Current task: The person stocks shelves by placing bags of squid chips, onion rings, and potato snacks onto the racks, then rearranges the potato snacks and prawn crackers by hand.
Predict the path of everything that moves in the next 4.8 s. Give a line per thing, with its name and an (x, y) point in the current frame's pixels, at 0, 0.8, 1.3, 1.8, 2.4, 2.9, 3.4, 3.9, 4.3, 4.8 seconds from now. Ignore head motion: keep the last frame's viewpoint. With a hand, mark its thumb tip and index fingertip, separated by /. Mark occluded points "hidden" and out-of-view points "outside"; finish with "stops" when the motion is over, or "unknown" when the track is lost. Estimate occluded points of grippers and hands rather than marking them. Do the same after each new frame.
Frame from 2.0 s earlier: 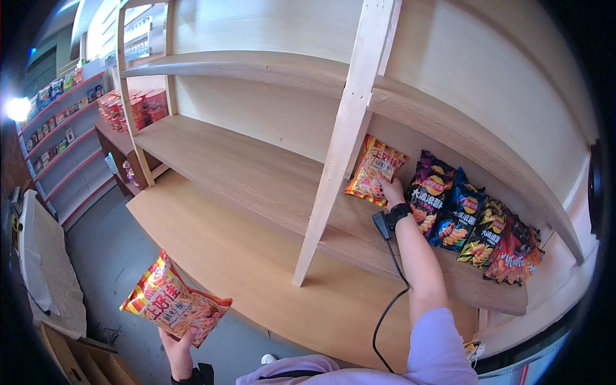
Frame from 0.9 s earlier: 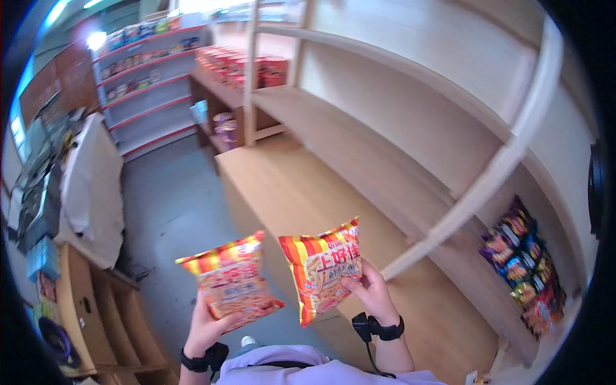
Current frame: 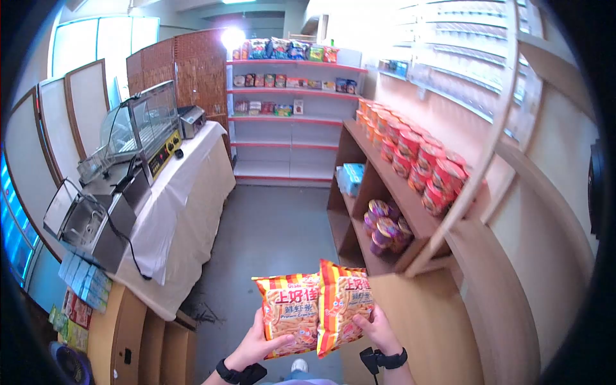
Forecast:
orange prawn cracker bag: (344, 305) (297, 153) (321, 109) (327, 59) (341, 49) (343, 55) stops
orange prawn cracker bag: (290, 313) (269, 167) (279, 134) (284, 112) (296, 95) (298, 92) (301, 91) (314, 88) (321, 83) (343, 49)
left hand: (293, 337)/(274, 307) (265, 164)/(259, 154) (280, 128)/(274, 126) (286, 107)/(281, 106) (300, 90)/(293, 88) (304, 88)/(297, 86) (306, 87)/(299, 85) (316, 86)/(310, 79) (320, 87)/(317, 81) (321, 71)/(323, 69)
right hand: (354, 313)/(358, 296) (300, 157)/(305, 154) (324, 114)/(328, 114) (334, 65)/(338, 64) (344, 49)/(346, 49) (346, 56)/(347, 56) (344, 45)/(350, 42) (322, 73)/(323, 65) (324, 75)/(329, 67) (345, 47)/(352, 44)

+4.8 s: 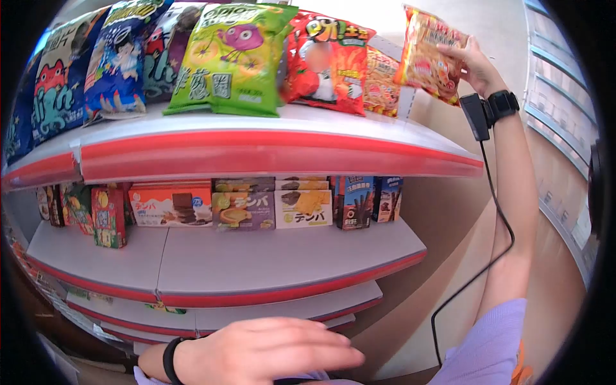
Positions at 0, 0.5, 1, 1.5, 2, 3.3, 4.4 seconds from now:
orange prawn cracker bag: (432, 56) (398, 83) (392, 84) (397, 83) (397, 83) hidden hidden
left hand: (329, 373)/(358, 384) outside (262, 336)/(275, 304) (193, 354)/(192, 325) outside unknown
right hand: (441, 46)/(455, 40) (408, 72)/(407, 65) (402, 74)/(406, 75) (502, 121)/(504, 74) unknown

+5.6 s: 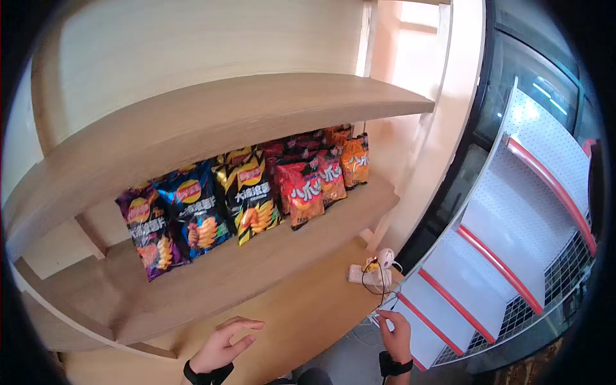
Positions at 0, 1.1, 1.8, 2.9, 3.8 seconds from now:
purple Lay's chip bag: (151, 234) (151, 234) (151, 234) (148, 231) (135, 256)
purple Lay's chip bag: hidden hidden (138, 184) (123, 196) (95, 220)
pair of blue Lay's chip bags: (197, 212) (197, 212) (197, 212) (190, 211) (173, 228)
left hand: (254, 340)/(260, 328) (287, 315)/(272, 297) (134, 264)/(113, 243) (145, 239)/(135, 213) (138, 264)/(127, 242)
right hand: (380, 319)/(381, 314) (385, 214)/(381, 211) (304, 264)/(296, 261) (186, 228)/(199, 205) (180, 251)/(182, 227)

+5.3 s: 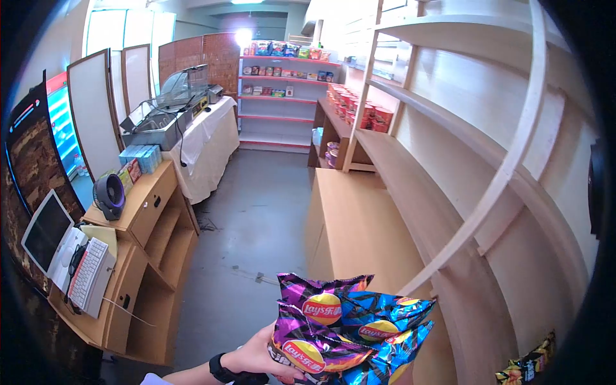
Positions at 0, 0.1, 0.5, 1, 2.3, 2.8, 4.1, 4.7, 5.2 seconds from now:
purple Lay's chip bag: (310, 356) (285, 334) (212, 251) (253, 169) (276, 104) (274, 96) (277, 103) (281, 102) (288, 101)
purple Lay's chip bag: (321, 303) (285, 279) (211, 193) (253, 132) (276, 88) (275, 84) (275, 95) (279, 93) (286, 91)
pair of blue Lay's chip bags: (383, 339) (361, 326) (272, 245) (285, 166) (289, 104) (285, 98) (301, 100) (296, 93) (296, 93)
left hand: (301, 372)/(302, 326) (274, 351)/(278, 314) (206, 262)/(212, 238) (252, 173)/(251, 166) (276, 103)/(274, 102) (275, 95)/(273, 95) (279, 100)/(275, 102) (282, 99)/(279, 101) (286, 98)/(284, 100)
right hand: (364, 384)/(379, 341) (340, 362)/(350, 336) (258, 265)/(275, 237) (282, 180)/(293, 167) (290, 105)/(293, 103) (286, 97)/(288, 96) (303, 98)/(304, 97) (295, 90)/(300, 91) (289, 99)/(290, 100)

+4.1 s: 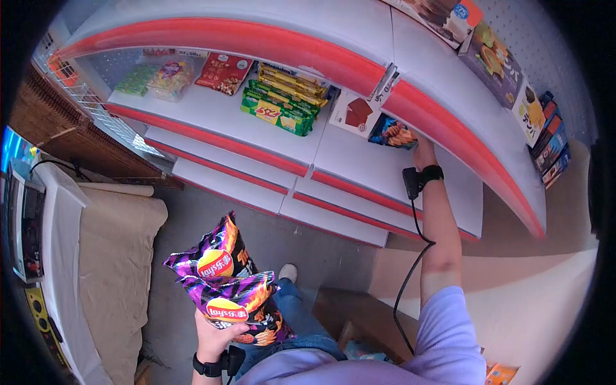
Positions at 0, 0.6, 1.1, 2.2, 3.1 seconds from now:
purple Lay's chip bag: (236, 308) (268, 300) (325, 302) (435, 155) hidden
purple Lay's chip bag: (217, 258) (252, 247) (315, 246) (282, 264) (438, 178)
pair of blue Lay's chip bags: (394, 133) (401, 144) stops
left hand: (247, 325)/(224, 298) (276, 318)/(255, 287) (313, 314)/(299, 277) (288, 295)/(277, 275) (341, 308)/(340, 273)
right hand: (410, 137)/(415, 127) (417, 182)/(432, 166) (329, 327)/(339, 283) (463, 159)/(467, 153) (451, 179)/(456, 168)

